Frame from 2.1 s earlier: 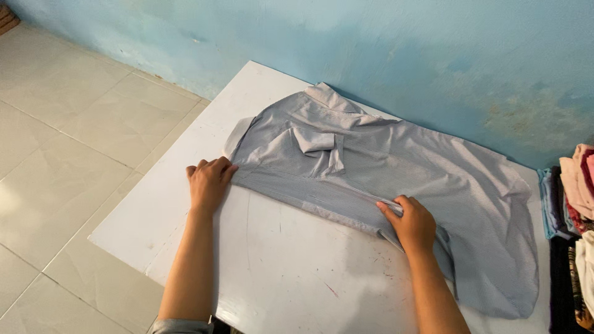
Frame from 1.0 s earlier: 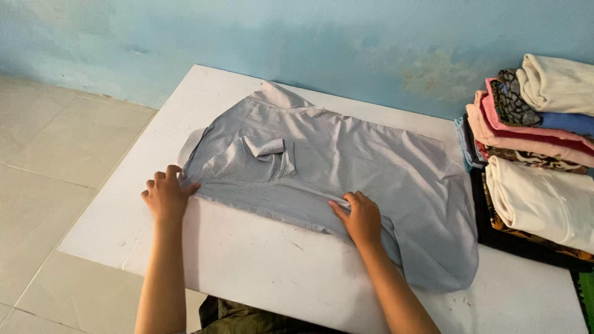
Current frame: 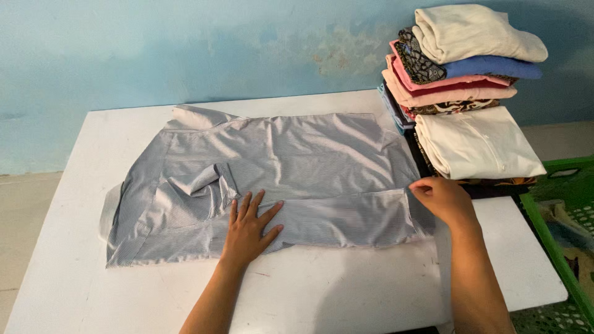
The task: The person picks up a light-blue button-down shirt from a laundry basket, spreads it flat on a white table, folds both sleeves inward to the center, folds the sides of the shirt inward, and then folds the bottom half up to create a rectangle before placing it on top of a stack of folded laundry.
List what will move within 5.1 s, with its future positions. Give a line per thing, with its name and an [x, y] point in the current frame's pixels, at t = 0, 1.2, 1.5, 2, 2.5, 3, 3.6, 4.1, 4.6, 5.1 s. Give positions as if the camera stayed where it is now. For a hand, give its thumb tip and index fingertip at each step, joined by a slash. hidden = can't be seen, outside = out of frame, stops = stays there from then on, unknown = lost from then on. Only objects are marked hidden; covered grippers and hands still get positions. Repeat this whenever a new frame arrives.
light-blue striped button-down shirt: [269, 184] [274, 186] [274, 187] [274, 186] [272, 184] [273, 186] [251, 184] stops
left hand: [283, 226]/[281, 204] [284, 225]/[277, 199] [284, 225]/[277, 199] [284, 225]/[276, 199] [293, 240]/[280, 201] [294, 244]/[279, 202] [280, 234]/[263, 196] [293, 242]/[287, 208] stops
right hand: [418, 190]/[414, 188] [445, 215]/[441, 209] [436, 213]/[451, 215] [439, 217]/[436, 208] [418, 222]/[436, 215] [410, 194]/[417, 188] [394, 186]/[403, 183] [367, 206]/[367, 201] [393, 181]/[399, 184] [393, 200]/[398, 182]

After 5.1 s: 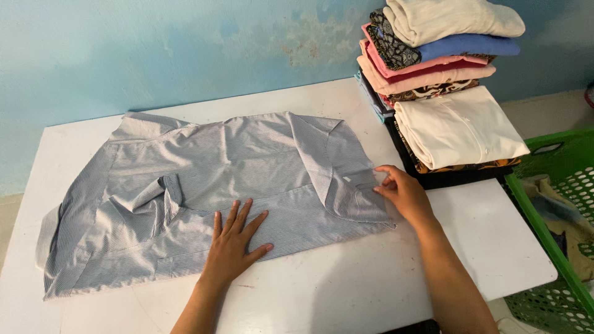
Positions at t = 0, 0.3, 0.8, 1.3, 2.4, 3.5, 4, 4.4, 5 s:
left hand: [274, 248]/[265, 214] [274, 248]/[265, 214] [273, 249]/[264, 213] [273, 249]/[264, 214] [270, 247]/[262, 212] [268, 245]/[258, 210] [255, 234]/[247, 207] [259, 236]/[242, 202] [261, 239]/[243, 203]
right hand: [372, 194]/[376, 174] [374, 173]/[375, 170] [372, 188]/[378, 169] [369, 191]/[364, 173] [365, 179]/[369, 173] [314, 125]/[321, 122] [320, 135]/[324, 115] [350, 181]/[368, 178] [342, 179]/[359, 164]

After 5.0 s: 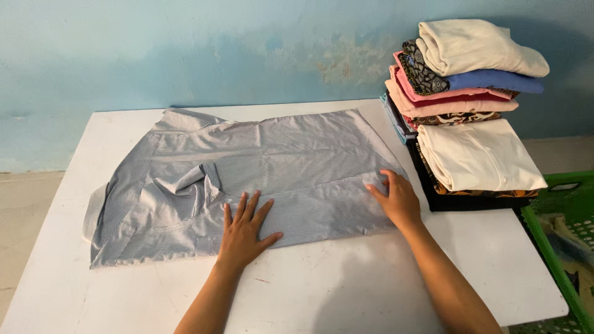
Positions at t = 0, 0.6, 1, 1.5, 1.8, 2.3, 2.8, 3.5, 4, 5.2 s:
left hand: [284, 236]/[271, 201] [285, 239]/[269, 200] [285, 243]/[270, 201] [285, 251]/[273, 203] [285, 253]/[270, 201] [255, 210]/[255, 193] [249, 198]/[244, 196] [245, 197]/[229, 190] [294, 213]/[291, 191] [157, 212]/[153, 206]
right hand: [366, 190]/[382, 177] [381, 196]/[390, 191] [374, 199]/[402, 207] [391, 192]/[398, 191] [391, 196]/[398, 198] [383, 188]/[391, 188] [384, 190]/[393, 191] [387, 190]/[394, 189] [345, 192]/[350, 174] [297, 176]/[301, 168]

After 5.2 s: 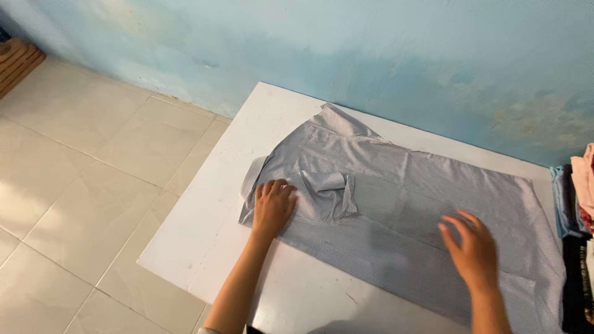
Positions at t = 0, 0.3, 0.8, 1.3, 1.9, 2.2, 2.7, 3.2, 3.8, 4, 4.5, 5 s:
light-blue striped button-down shirt: [394, 218] [391, 215] [390, 214] [388, 219] [393, 220] [391, 218] [391, 217] [392, 229] [383, 229] [376, 227] [391, 233] [384, 247]
left hand: [296, 198]/[294, 191] [297, 196]/[296, 183] [292, 194]/[291, 184] [326, 211]/[314, 194] [267, 200]/[268, 196] [284, 181]/[282, 169] [324, 204]/[320, 185] [325, 219]/[321, 190] [297, 141]/[293, 131] [308, 134]/[299, 124] [288, 135]/[290, 135] [284, 170]/[279, 173]
right hand: [442, 229]/[447, 221] [337, 197]/[352, 193] [325, 256]/[327, 242] [323, 266]/[323, 248] [322, 271]/[325, 249] [329, 245]/[331, 231] [385, 226]/[390, 213] [497, 267]/[510, 256] [543, 217]/[548, 209] [524, 203]/[520, 183] [554, 240]/[564, 237] [533, 305]/[531, 299]

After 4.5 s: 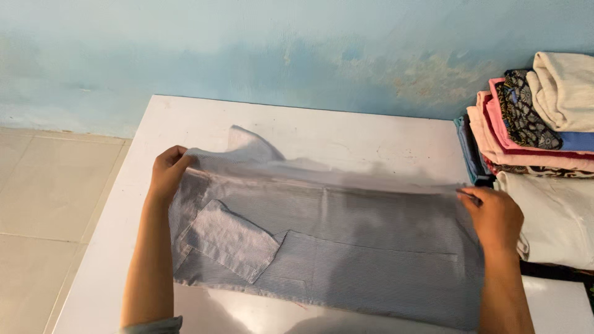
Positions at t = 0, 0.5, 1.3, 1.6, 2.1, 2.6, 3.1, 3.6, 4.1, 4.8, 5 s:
light-blue striped button-down shirt: [320, 232] [319, 246] [314, 241] [310, 243] [306, 246] [308, 247] [317, 249] [309, 248] [311, 245] stops
left hand: [190, 158]/[193, 156] [198, 196]/[194, 200] [209, 186]/[200, 187] [207, 190]/[201, 193] [197, 245]/[181, 256] [194, 236]/[183, 232] [230, 202]/[211, 183] [322, 227]/[310, 189] [321, 227]/[313, 189] [316, 225]/[307, 188] [318, 225]/[309, 188]
right hand: [458, 194]/[465, 190] [455, 257]/[453, 251] [271, 201]/[273, 193] [270, 202]/[268, 191] [274, 218]/[273, 204] [269, 227]/[270, 214] [299, 227]/[301, 215] [364, 226]/[367, 208] [474, 224]/[472, 210] [475, 213]/[478, 201] [470, 207]/[477, 196]

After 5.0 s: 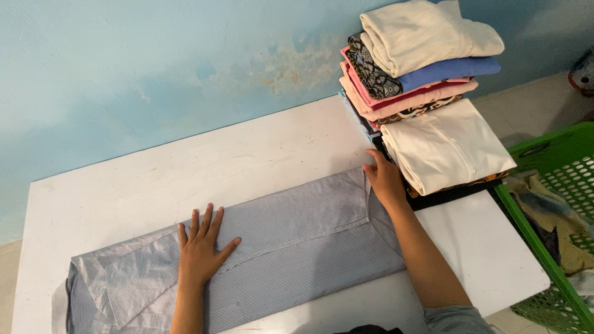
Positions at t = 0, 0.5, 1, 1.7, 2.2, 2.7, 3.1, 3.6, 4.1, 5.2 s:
light-blue striped button-down shirt: [245, 261] [244, 259] [243, 261] [238, 262] [235, 264] [234, 264] [237, 261] [237, 265] [226, 265] [213, 271]
left hand: [242, 241]/[221, 210] [243, 241]/[221, 210] [242, 240]/[220, 209] [248, 252]/[221, 209] [248, 249]/[220, 210] [248, 246]/[219, 210] [246, 247]/[218, 209] [154, 244]/[141, 229] [100, 266]/[78, 255] [95, 314]/[102, 301]
right hand: [366, 164]/[369, 151] [369, 156]/[367, 143] [358, 161]/[365, 145] [342, 172]/[348, 156] [339, 193]/[347, 167] [350, 209]/[355, 189] [330, 201]/[333, 184] [253, 224]/[253, 194] [145, 309]/[124, 286] [87, 307]/[95, 275]

